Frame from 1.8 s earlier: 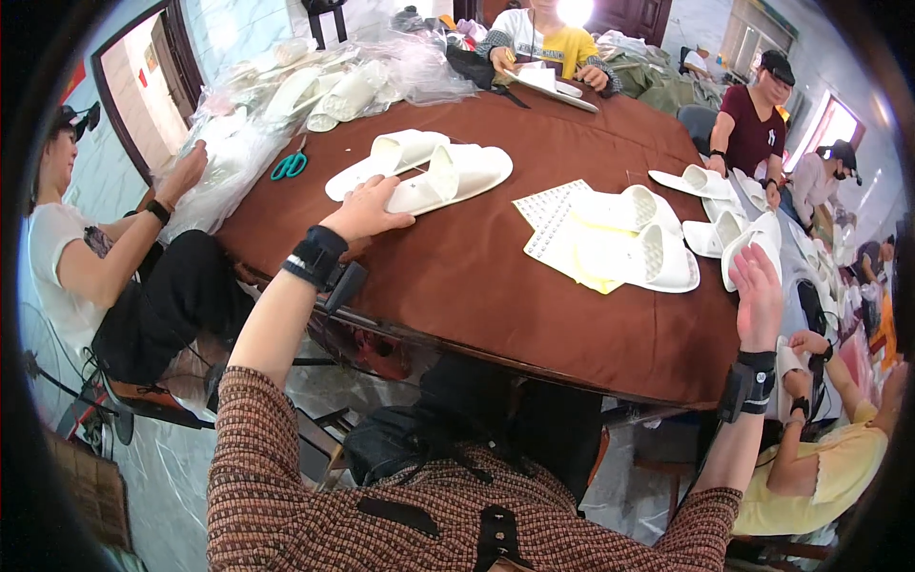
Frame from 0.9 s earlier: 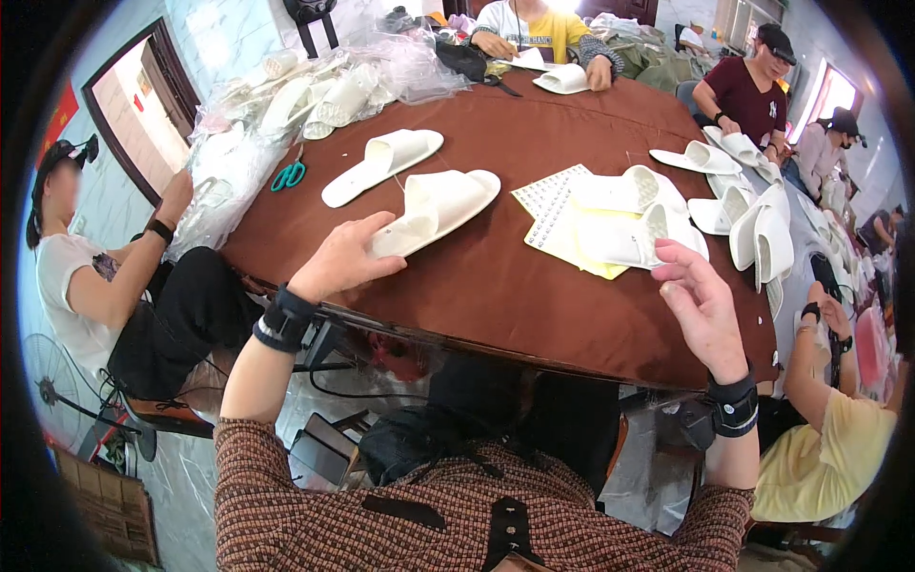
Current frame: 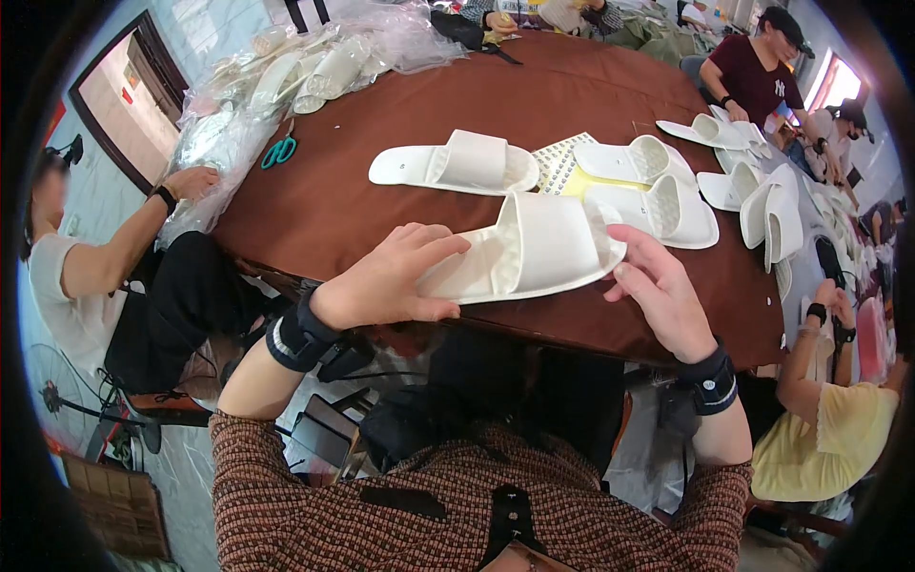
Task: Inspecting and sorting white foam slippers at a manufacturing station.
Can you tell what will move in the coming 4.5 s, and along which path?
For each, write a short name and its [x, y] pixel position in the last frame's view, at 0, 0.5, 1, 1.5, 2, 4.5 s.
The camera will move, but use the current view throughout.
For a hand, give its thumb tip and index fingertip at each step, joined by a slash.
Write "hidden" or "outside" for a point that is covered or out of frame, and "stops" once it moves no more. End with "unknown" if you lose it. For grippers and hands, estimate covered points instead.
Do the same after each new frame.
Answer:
white foam slipper, smaller size label: [522, 250] [507, 245] [524, 233] [555, 235] [560, 243] [559, 233]
white foam slipper, size 40: [455, 164] [464, 164] [460, 185] [474, 233] [485, 226] [482, 225]
left hand: [447, 313]/[463, 246] [411, 164]/[411, 141] [417, 203]/[405, 183] [446, 282]/[430, 257] [491, 319]/[499, 288] [517, 327]/[532, 302]
right hand: [618, 268]/[609, 224] [607, 245]/[595, 221] [615, 206]/[606, 186] [617, 171]/[595, 156] [580, 203]/[568, 183] [576, 267]/[575, 255]

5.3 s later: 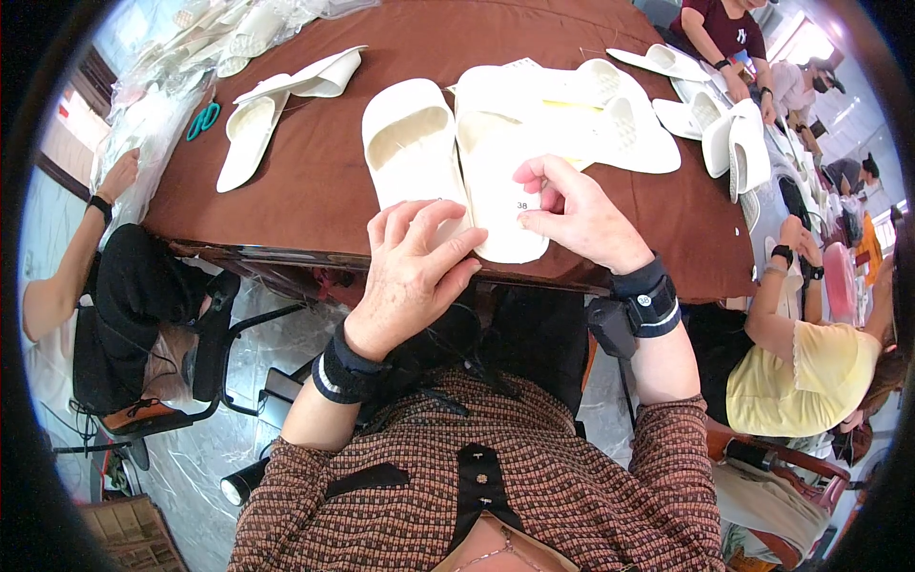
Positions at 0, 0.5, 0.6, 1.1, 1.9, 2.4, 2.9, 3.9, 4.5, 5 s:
white foam slipper, smaller size label: [502, 162] [502, 162] [502, 162] [502, 162] [499, 119] [548, 101] [603, 103] [733, 145] stops
white foam slipper, size 40: [415, 157] [415, 157] [415, 157] [415, 157] [423, 172] [454, 154] [501, 145] [691, 115] stops
white foam slipper, size 42: [312, 77] [312, 77] [312, 77] [312, 77] [312, 77] [312, 77] [312, 77] [312, 77] [354, 67] [344, 18]
white foam slipper: [250, 139] [250, 139] [250, 139] [250, 139] [250, 139] [250, 139] [250, 139] [261, 115] [421, 111] [421, 111]
right hand: [523, 220]/[519, 181] [526, 205]/[525, 177] [527, 207]/[526, 178] [540, 202]/[534, 181] [452, 159]/[453, 131] [486, 174]/[480, 129] [565, 159]/[562, 116] [642, 153]/[636, 127] [618, 196]/[609, 164] [618, 211]/[608, 179]

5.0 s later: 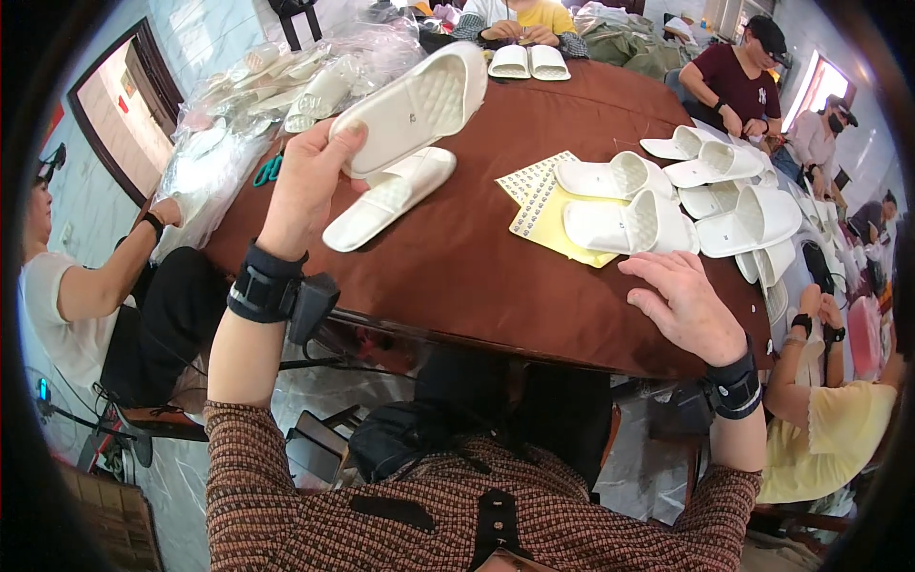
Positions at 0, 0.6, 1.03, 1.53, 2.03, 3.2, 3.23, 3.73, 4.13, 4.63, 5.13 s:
white foam slipper, size 42: [410, 110] [448, 134] [446, 146] [489, 258] [489, 263] [489, 265] [490, 268] [503, 208] [503, 269] [495, 270] [471, 279]
white foam slipper: [392, 197] [392, 197] [392, 197] [392, 197] [392, 197] [392, 197] [392, 197] [447, 199] [483, 201] [462, 211] [420, 233]
left hand: [358, 126]/[373, 130] [366, 155]/[391, 154] [369, 160]/[391, 162] [417, 251]/[428, 247] [423, 262]/[423, 231] [421, 294]/[424, 240] [420, 295]/[424, 242] [431, 261]/[441, 247] [438, 218]/[435, 193] [424, 243]/[423, 217] [399, 264]/[388, 244]
right hand: [637, 298]/[630, 269] [628, 304]/[621, 271] [622, 305]/[616, 275] [617, 301]/[607, 249] [592, 305]/[579, 253] [555, 214]/[556, 181] [554, 216]/[553, 183] [588, 219]/[569, 204] [593, 292]/[583, 262] [548, 303]/[542, 256] [514, 272]/[505, 239]

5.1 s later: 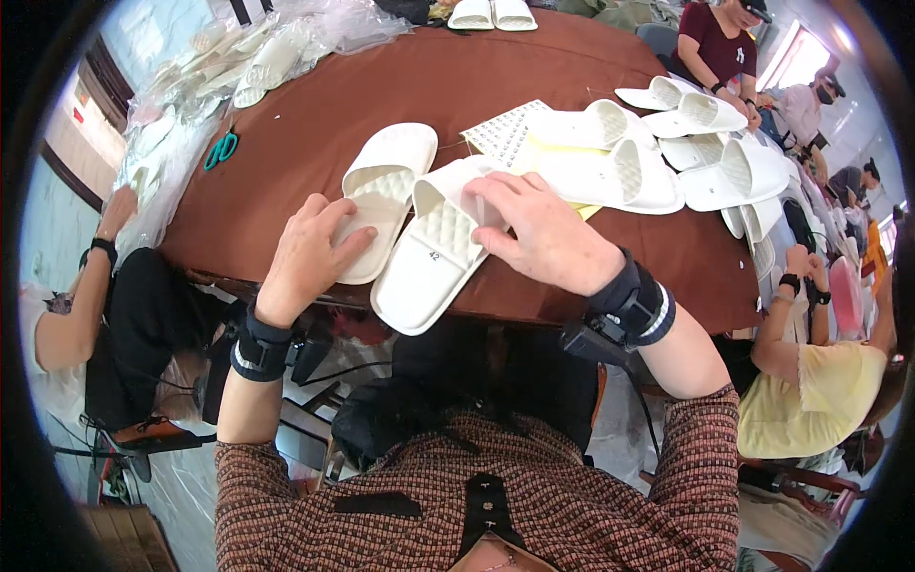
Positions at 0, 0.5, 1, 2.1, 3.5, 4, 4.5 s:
white foam slipper, size 42: [440, 243] [464, 223] stops
white foam slipper: [380, 197] [379, 217] [377, 196] stops
white foam slipper: [615, 179] [615, 179] [615, 179] [614, 175] [653, 203] stops
left hand: [360, 233]/[347, 212] [385, 266]/[364, 239] [407, 277]/[410, 237] [420, 281]/[428, 246] [413, 277]/[427, 242] unknown
right hand: [487, 233]/[475, 197] [497, 186]/[477, 164] [528, 206]/[511, 176] [632, 161]/[627, 147] [540, 214]/[554, 193] [546, 210]/[570, 196] [549, 204]/[575, 196]

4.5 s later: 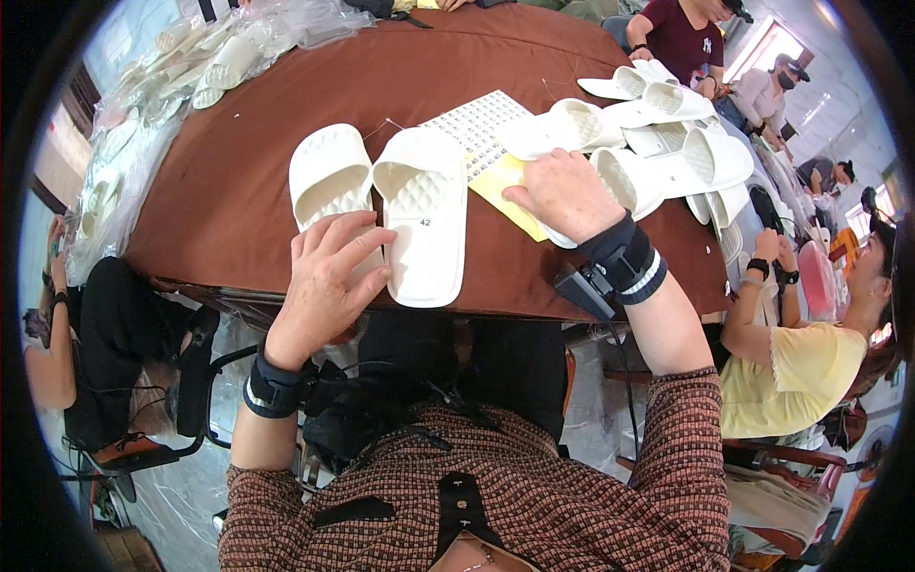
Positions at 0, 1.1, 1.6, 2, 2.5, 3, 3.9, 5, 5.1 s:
white foam slipper: [333, 193] [333, 193] [333, 193] [333, 193] [338, 216] stops
left hand: [379, 273]/[386, 238] [378, 274]/[385, 237] [378, 273]/[387, 236] [378, 272]/[385, 235] [325, 241]/[331, 210] [326, 242]/[334, 215] [329, 245]/[339, 219] stops
right hand: [510, 195]/[536, 186] [477, 175]/[465, 159] [476, 178]/[466, 161] [479, 177]/[467, 157] [483, 180]/[468, 161] [479, 178]/[464, 155] [469, 175]/[461, 154] [476, 163]/[465, 145] [478, 162]/[467, 143]

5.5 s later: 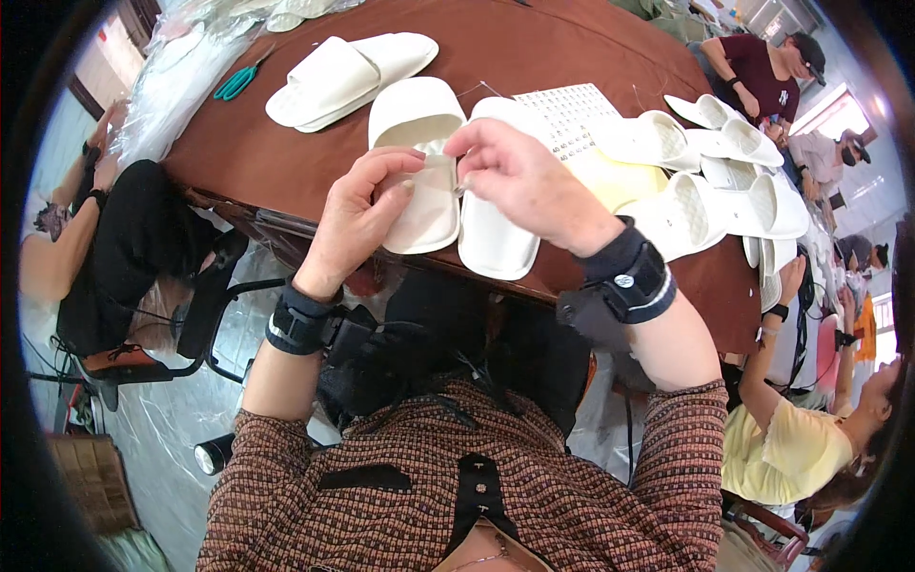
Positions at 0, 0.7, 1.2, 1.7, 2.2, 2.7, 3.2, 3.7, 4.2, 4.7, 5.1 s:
small size 40 sticker: [460, 190] [439, 194] [437, 193] [433, 194] [433, 193] [432, 191] [431, 190] [431, 190] [431, 190] hidden hidden
left hand: [400, 188]/[417, 165] [397, 209]/[420, 193] [406, 220]/[432, 199] [403, 220]/[430, 201] [400, 215]/[426, 194] [400, 218]/[428, 195] [388, 215]/[410, 199] [356, 203]/[367, 214] [387, 213]/[372, 172] [382, 206]/[371, 165] [380, 205]/[372, 165]
right hand: [473, 173]/[457, 147] [447, 175]/[430, 161] [445, 168]/[435, 157] [450, 173]/[437, 161] [457, 170]/[444, 161] [531, 195]/[511, 178] [640, 209]/[631, 194] [636, 219]/[629, 209] [632, 216]/[623, 203] stops

